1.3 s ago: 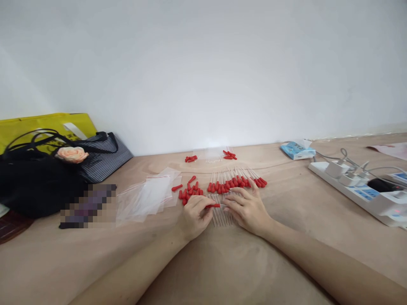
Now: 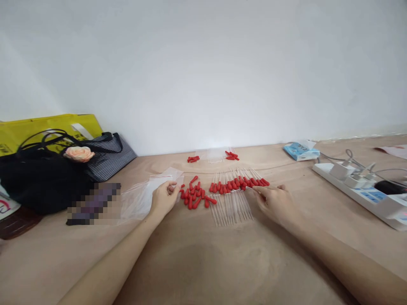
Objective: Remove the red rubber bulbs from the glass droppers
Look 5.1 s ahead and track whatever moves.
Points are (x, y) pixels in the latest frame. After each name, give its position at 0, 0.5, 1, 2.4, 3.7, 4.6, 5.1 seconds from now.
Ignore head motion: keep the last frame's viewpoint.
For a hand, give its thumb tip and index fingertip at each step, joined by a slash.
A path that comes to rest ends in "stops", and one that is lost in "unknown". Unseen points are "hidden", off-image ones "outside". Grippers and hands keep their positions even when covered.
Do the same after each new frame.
glass dropper tube: (251, 191) (246, 202) (247, 205) hidden hidden hidden hidden
red rubber bulb: (212, 187) (212, 187) (212, 187) (218, 212) (220, 220) (181, 186) hidden
glass dropper tube: (213, 177) (213, 177) (214, 176) (228, 213) (229, 220) (229, 200) (221, 210)
left hand: (179, 186)/(178, 185) (192, 189)/(192, 190) (211, 185)/(212, 182) (219, 214)/(222, 207) (218, 220)/(220, 222) (189, 187)/(187, 184) (217, 183)/(212, 187)
right hand: (255, 192)/(253, 194) (252, 199)/(247, 199) (253, 200)/(251, 207) (231, 213)/(226, 208) (232, 220)/(229, 216) (232, 204)/(228, 205) (217, 227)/(218, 204)

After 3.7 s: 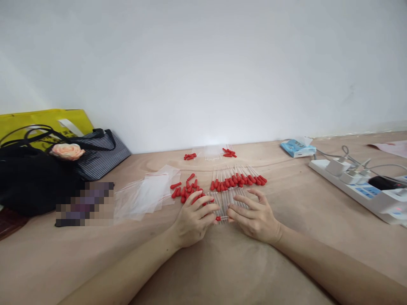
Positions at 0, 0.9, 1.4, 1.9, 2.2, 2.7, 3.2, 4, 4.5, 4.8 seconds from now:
red rubber bulb: (218, 219) (177, 184) hidden hidden hidden hidden hidden hidden hidden hidden
glass dropper tube: (226, 219) (227, 198) (218, 208) hidden hidden hidden hidden hidden hidden hidden
red rubber bulb: (212, 186) (212, 186) (212, 186) (211, 192) (211, 197) (209, 207) (215, 209) stops
glass dropper tube: (213, 175) (213, 175) (213, 175) (206, 165) (210, 177) (220, 207) (224, 209) (224, 212) stops
left hand: (216, 219)/(217, 220) (186, 185)/(184, 182) (214, 181)/(209, 185) (209, 170)/(206, 169) (198, 188)/(199, 183) (213, 209)/(213, 205) (214, 211)/(219, 205) (213, 212)/(215, 213) (211, 213)/(214, 215) (209, 212)/(213, 214)
right hand: (229, 218)/(226, 214) (230, 202)/(225, 203) (214, 226)/(215, 202) (241, 190)/(238, 188) (250, 183)/(250, 172) (225, 212)/(219, 204) (225, 212)/(219, 205) (230, 210)/(223, 210) stops

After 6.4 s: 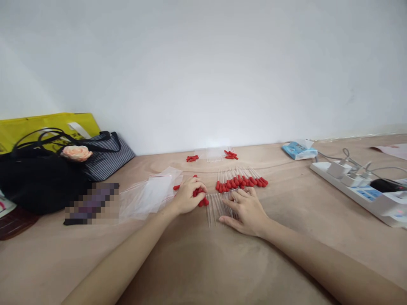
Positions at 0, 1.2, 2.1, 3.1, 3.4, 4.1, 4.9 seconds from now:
red rubber bulb: (200, 191) (214, 202) (218, 209) (202, 206) (188, 188) hidden hidden
glass dropper tube: hidden (227, 199) (228, 210) (240, 203) (234, 192) (231, 208) hidden
left hand: (203, 194)/(206, 196) (213, 203)/(211, 205) (218, 211)/(222, 207) (206, 207)/(211, 209) (191, 187)/(195, 181) (209, 200)/(213, 195) (203, 180)/(205, 184)
right hand: (221, 219)/(222, 204) (237, 205)/(235, 184) (229, 212)/(223, 207) (241, 204)/(234, 203) (240, 195)/(233, 187) (228, 212)/(229, 203) (230, 213)/(232, 203)

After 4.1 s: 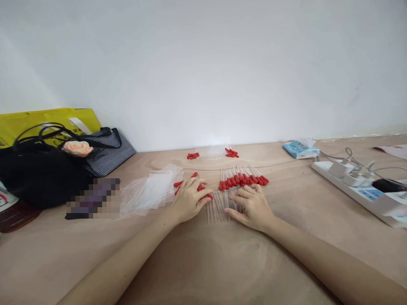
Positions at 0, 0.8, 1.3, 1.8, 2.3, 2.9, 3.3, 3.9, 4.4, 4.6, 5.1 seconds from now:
red rubber bulb: (221, 186) (221, 186) (222, 185) (220, 181) (212, 200) (216, 208) (218, 208) (193, 196) (175, 187) (168, 184) (170, 179)
glass dropper tube: (221, 175) (221, 175) (222, 173) (221, 173) (225, 200) (225, 208) (226, 208) (240, 198) (242, 190) (240, 194) (237, 206)
left hand: (209, 197)/(212, 192) (203, 177)/(204, 182) (230, 180)/(218, 186) (223, 180)/(217, 188) (208, 201)/(208, 201) (218, 212)/(223, 202) (217, 211)/(219, 208) (201, 203)/(204, 203) (178, 186)/(180, 179) (175, 183)/(174, 177) (176, 179)/(175, 180)
right hand: (227, 209)/(229, 200) (229, 210)/(232, 200) (245, 186)/(245, 194) (244, 187)/(245, 195) (237, 201)/(233, 187) (230, 208)/(222, 205) (229, 209)/(221, 208) (240, 200)/(235, 199) (246, 193)/(241, 191) (244, 195)/(239, 194) (236, 205)/(236, 200)

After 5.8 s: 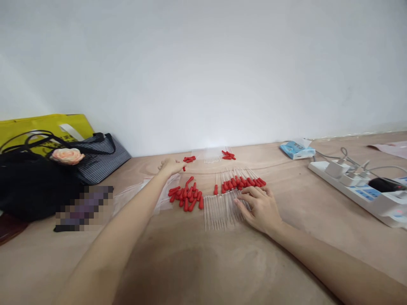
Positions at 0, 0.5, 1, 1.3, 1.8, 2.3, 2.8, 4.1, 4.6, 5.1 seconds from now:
red rubber bulb: (216, 190) (216, 190) (210, 191) (206, 192) (213, 211) (213, 215) (205, 212) (165, 185) hidden hidden
glass dropper tube: (216, 179) (216, 179) (217, 187) (217, 193) (222, 210) (222, 215) (226, 212) (220, 211) hidden hidden
red rubber bulb: hidden hidden hidden hidden hidden hidden hidden (223, 189) (224, 187) (216, 183)
left hand: (186, 166)/(180, 169) (196, 178)/(191, 182) unknown
right hand: (238, 200)/(238, 201) (239, 198)/(239, 199) (240, 197)/(239, 196) (236, 200)/(238, 181) (229, 209)/(218, 208) (228, 214)/(221, 214) (234, 212)/(227, 211) (215, 219)/(219, 205) (250, 186)/(248, 188) (251, 186)/(248, 187)

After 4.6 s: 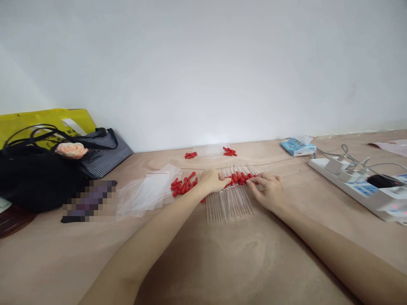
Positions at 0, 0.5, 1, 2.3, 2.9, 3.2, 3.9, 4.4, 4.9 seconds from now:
red rubber bulb: (225, 182) (217, 178) (210, 200) (216, 209) (206, 199) (181, 182) (173, 180) hidden hidden
glass dropper tube: (222, 173) (222, 171) (222, 196) (224, 208) (235, 193) (237, 188) (232, 211) stops
glass dropper with red bulb: hidden (209, 181) (209, 181) (209, 181) (209, 181) (209, 181) (209, 181) (210, 179) (216, 192)
left hand: (230, 181)/(221, 186) (220, 180)/(215, 186) (206, 204)/(206, 204) (214, 210)/(218, 210) (202, 200)/(207, 195) (184, 182)/(186, 174) (181, 177)/(180, 179) (211, 181)/(202, 184) (211, 195)/(207, 196)
right hand: (250, 181)/(248, 183) (251, 181)/(249, 183) (229, 202)/(223, 190) (228, 208)/(222, 207) (239, 193)/(234, 187) (242, 189)/(237, 186) (228, 205)/(230, 198) (240, 189)/(240, 193) (236, 198)/(234, 182)

